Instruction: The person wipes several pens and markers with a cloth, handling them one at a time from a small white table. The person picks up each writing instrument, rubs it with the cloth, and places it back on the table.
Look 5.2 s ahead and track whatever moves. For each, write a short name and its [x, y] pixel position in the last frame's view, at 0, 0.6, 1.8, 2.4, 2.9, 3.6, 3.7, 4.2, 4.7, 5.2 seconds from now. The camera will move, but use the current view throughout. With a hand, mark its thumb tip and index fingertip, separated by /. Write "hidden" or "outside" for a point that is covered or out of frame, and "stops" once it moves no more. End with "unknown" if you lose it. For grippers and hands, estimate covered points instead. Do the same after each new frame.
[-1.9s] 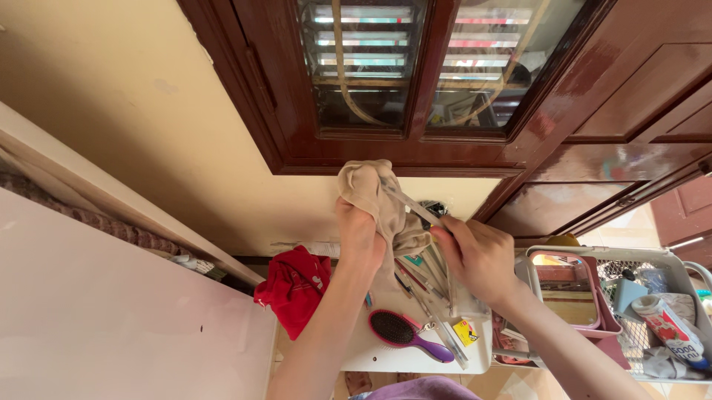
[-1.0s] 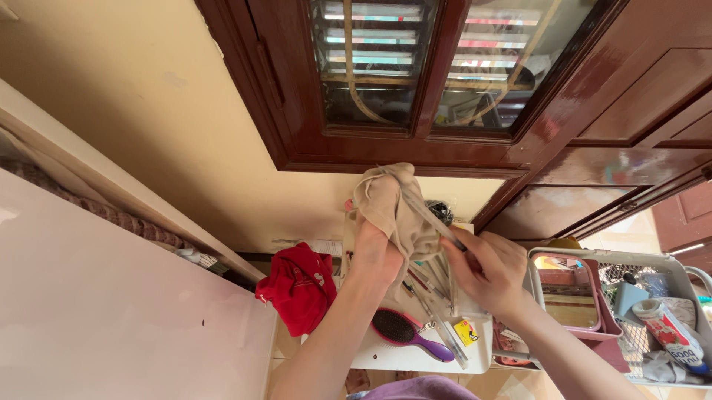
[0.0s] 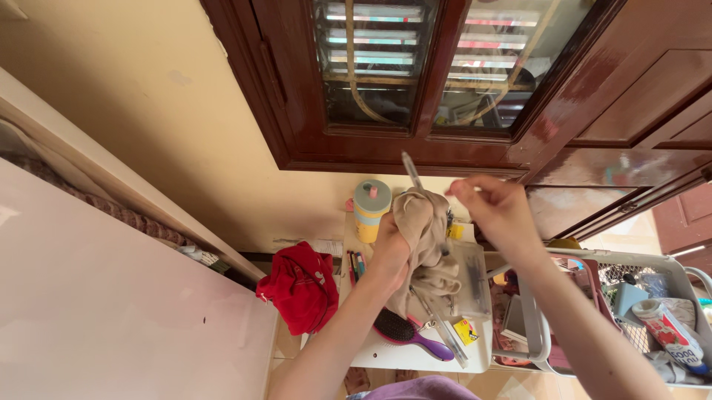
beige cloth: [425, 239] [430, 256] [423, 252] [384, 275] [390, 281] [382, 280] [381, 282] [388, 287] [397, 287] [393, 282]
white and gray marker: [417, 183] [453, 184] [459, 186] [430, 214] [431, 216] [426, 215] [429, 218] [444, 224] [445, 225] [464, 198]
translucent marker cap: hidden hidden [485, 218] [497, 191] [498, 187] [496, 197] [496, 199] [481, 207] [478, 206] [496, 164]
left hand: [422, 207]/[432, 211] [441, 215]/[453, 224] [427, 226]/[432, 221] [388, 244]/[391, 255] [386, 246]/[387, 259] [381, 243]/[381, 259] [382, 246]/[384, 262] [390, 253]/[395, 260] [403, 254]/[409, 265] [397, 258]/[404, 256]
right hand: [456, 189]/[449, 196] [457, 166]/[447, 178] [482, 166]/[461, 170] [514, 186]/[502, 162] [516, 190]/[515, 161] [507, 199]/[503, 170] [506, 197]/[505, 167] [501, 199]/[500, 172] [499, 199]/[501, 180] [490, 179]/[475, 173]

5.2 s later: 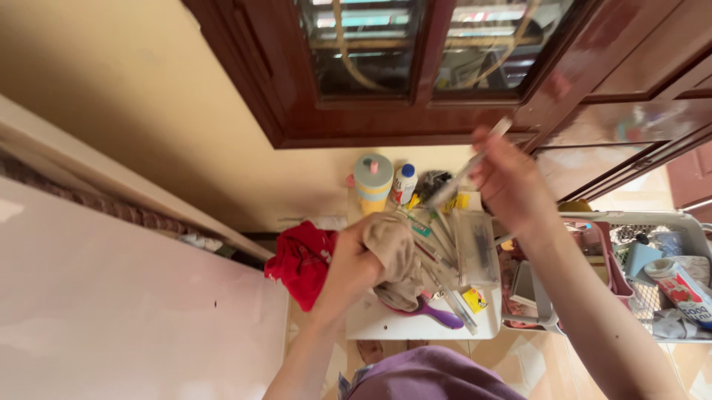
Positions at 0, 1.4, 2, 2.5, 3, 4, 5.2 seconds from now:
beige cloth: [395, 258] [239, 325] [248, 327] [250, 320] [255, 317] [279, 319] [417, 261]
white and gray marker: [467, 167] [370, 248] [374, 252] [374, 252] [374, 252] [374, 252] hidden
pink and gray dual-tip marker: hidden hidden hidden hidden hidden [463, 244] [479, 210]
left hand: [398, 233]/[405, 230] [199, 330]/[208, 320] [210, 327]/[218, 322] [210, 310]/[220, 304] [215, 303]/[224, 295] [236, 300]/[241, 288] [413, 237]/[417, 224]
right hand: [494, 144]/[478, 139] [371, 257]/[366, 248] [379, 280]/[372, 258] [379, 277]/[378, 261] [458, 267]/[470, 247] [458, 275]/[462, 273] [506, 238]/[480, 243]

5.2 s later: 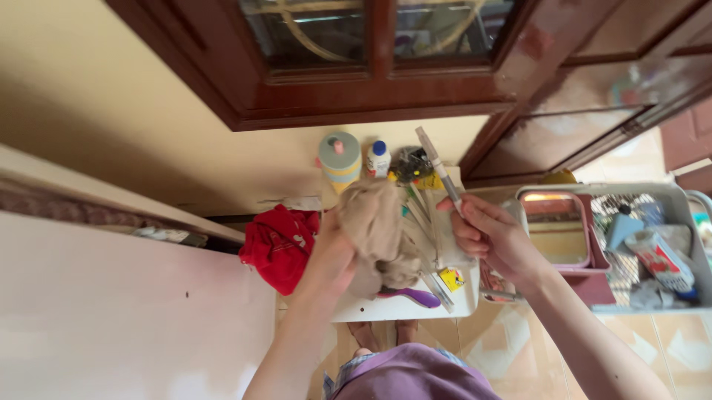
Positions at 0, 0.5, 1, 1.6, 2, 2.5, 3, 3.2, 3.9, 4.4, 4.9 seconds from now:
beige cloth: [376, 231] [411, 182] [424, 202] [419, 205] [403, 195] [389, 191] [416, 206] [410, 207] [428, 214] [406, 202] [442, 217]
pink and gray dual-tip marker: [443, 176] [450, 184] [470, 193] [462, 178] [460, 177] [445, 169] [450, 178] [441, 171] [440, 167] [458, 174] [451, 177]
translucent marker cap: [424, 137] hidden hidden hidden hidden hidden hidden hidden [373, 133] [390, 140] [407, 146]
left hand: [370, 206]/[377, 193] [421, 159]/[428, 157] [422, 156]/[425, 167] [415, 153]/[418, 163] [405, 156]/[416, 151] [375, 144]/[379, 143] [415, 164]/[419, 161] [401, 156]/[410, 156] [419, 164]/[424, 168] [414, 157]/[420, 152] [454, 189]/[452, 175]
right hand: [470, 205]/[444, 210] [470, 204]/[445, 206] [501, 203]/[487, 225] [483, 199]/[483, 175] [490, 196]/[480, 183] [488, 196]/[493, 180] [492, 173]/[479, 210] [482, 196]/[476, 184] [482, 197]/[477, 183] [490, 194]/[497, 174] [481, 180]/[466, 205]

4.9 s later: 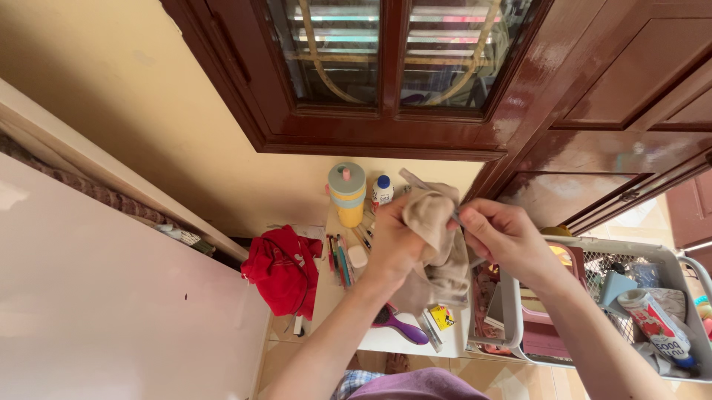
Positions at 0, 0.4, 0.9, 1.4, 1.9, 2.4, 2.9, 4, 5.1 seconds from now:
beige cloth: [434, 239] [388, 218] [361, 214] [410, 234] [433, 262] [409, 246] [417, 224] [415, 225] [419, 234]
pink and gray dual-tip marker: [445, 207] [466, 211] [493, 208] [505, 187] [477, 193] [515, 197] [448, 204] [454, 220] [454, 223]
translucent marker cap: [409, 177] hidden hidden hidden hidden [481, 235] [456, 249] hidden hidden
left hand: [445, 215]/[445, 204] [376, 182]/[375, 169] [343, 170]/[350, 165] [387, 189]/[409, 188] [420, 200]/[438, 201] [418, 217]/[413, 210] [423, 191]/[426, 187] [422, 206]/[431, 190] [426, 209]/[432, 202]
right hand: [470, 211]/[457, 232] [480, 227]/[484, 216] [504, 220]/[501, 211] [474, 210]/[482, 194] [452, 215]/[446, 199] [489, 208]/[478, 221] [443, 222]/[460, 251] [457, 238]/[485, 261] [457, 240]/[486, 264]

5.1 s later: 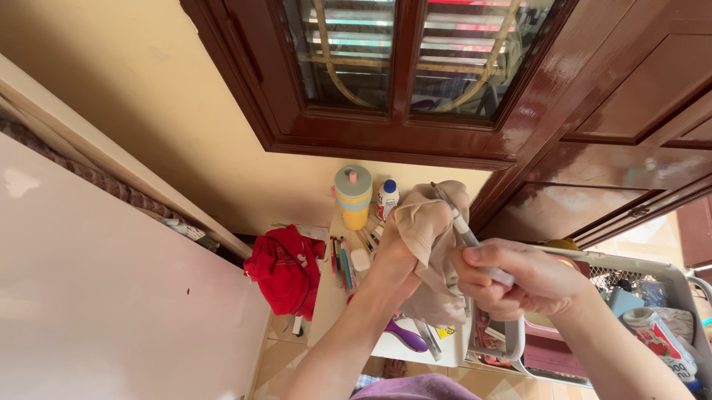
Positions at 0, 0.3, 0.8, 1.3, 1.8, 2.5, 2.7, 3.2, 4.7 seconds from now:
beige cloth: [432, 242] [437, 252] [407, 231] [401, 232] [435, 231] [387, 264] [386, 284] [398, 281] [404, 284]
pink and gray dual-tip marker: [467, 233] [460, 222] [432, 209] [422, 204] [420, 181] [417, 198] [427, 213] [443, 215] [456, 198]
translucent marker cap: hidden hidden [483, 282] hidden hidden [505, 169] [502, 160] [494, 166] [481, 160]
left hand: [440, 218]/[445, 211] [450, 225]/[449, 230] [409, 198]/[408, 193] [399, 191]/[405, 187] [450, 218]/[453, 214] [406, 241]/[407, 251] [407, 253]/[406, 262] [419, 258]/[416, 271] [433, 254]/[431, 263]
right hand: [470, 250]/[499, 276] [465, 241]/[492, 269] [478, 256]/[480, 269] [484, 225]/[466, 236] [465, 232]/[453, 241] [529, 171]/[511, 161] [527, 163]/[509, 152] [520, 161]/[505, 150] [475, 193]/[462, 185]

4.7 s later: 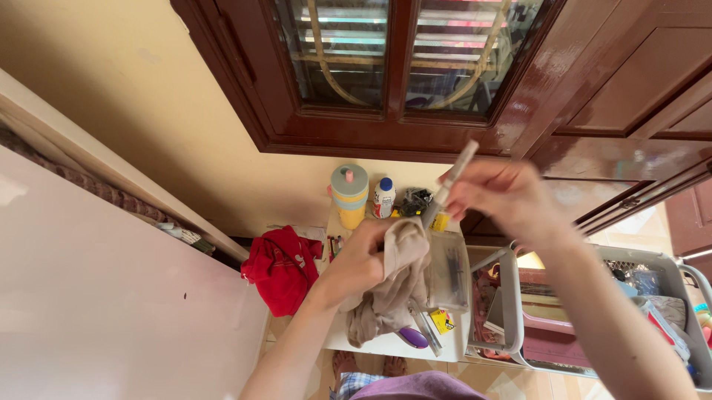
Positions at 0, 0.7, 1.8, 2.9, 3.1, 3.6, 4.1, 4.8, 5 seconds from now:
beige cloth: [393, 278] [400, 235] [392, 220] [418, 255] [425, 262] [405, 248] [400, 228] [369, 208] [371, 214]
pink and gray dual-tip marker: [444, 191] [444, 192] [452, 201] [448, 174] [457, 174] [479, 166] [454, 214] [485, 180] [453, 173]
translucent marker cap: [467, 153] [425, 165] hidden [460, 140] [478, 129] [533, 145] hidden hidden hidden
left hand: [421, 247]/[420, 257] [412, 203]/[415, 191] [407, 208]/[403, 201] [445, 211]/[444, 217] [441, 217]/[441, 225] [420, 213]/[426, 201] [412, 205]/[413, 197] [368, 170]/[380, 173] [373, 168]/[382, 178]
right hand: [462, 186]/[449, 178] [458, 200]/[449, 192] [453, 211]/[450, 195] [457, 175]/[444, 168] [472, 163]/[460, 158] [500, 162]/[497, 159] [459, 223]/[449, 221] [459, 192]/[463, 190] [421, 189]/[417, 180]

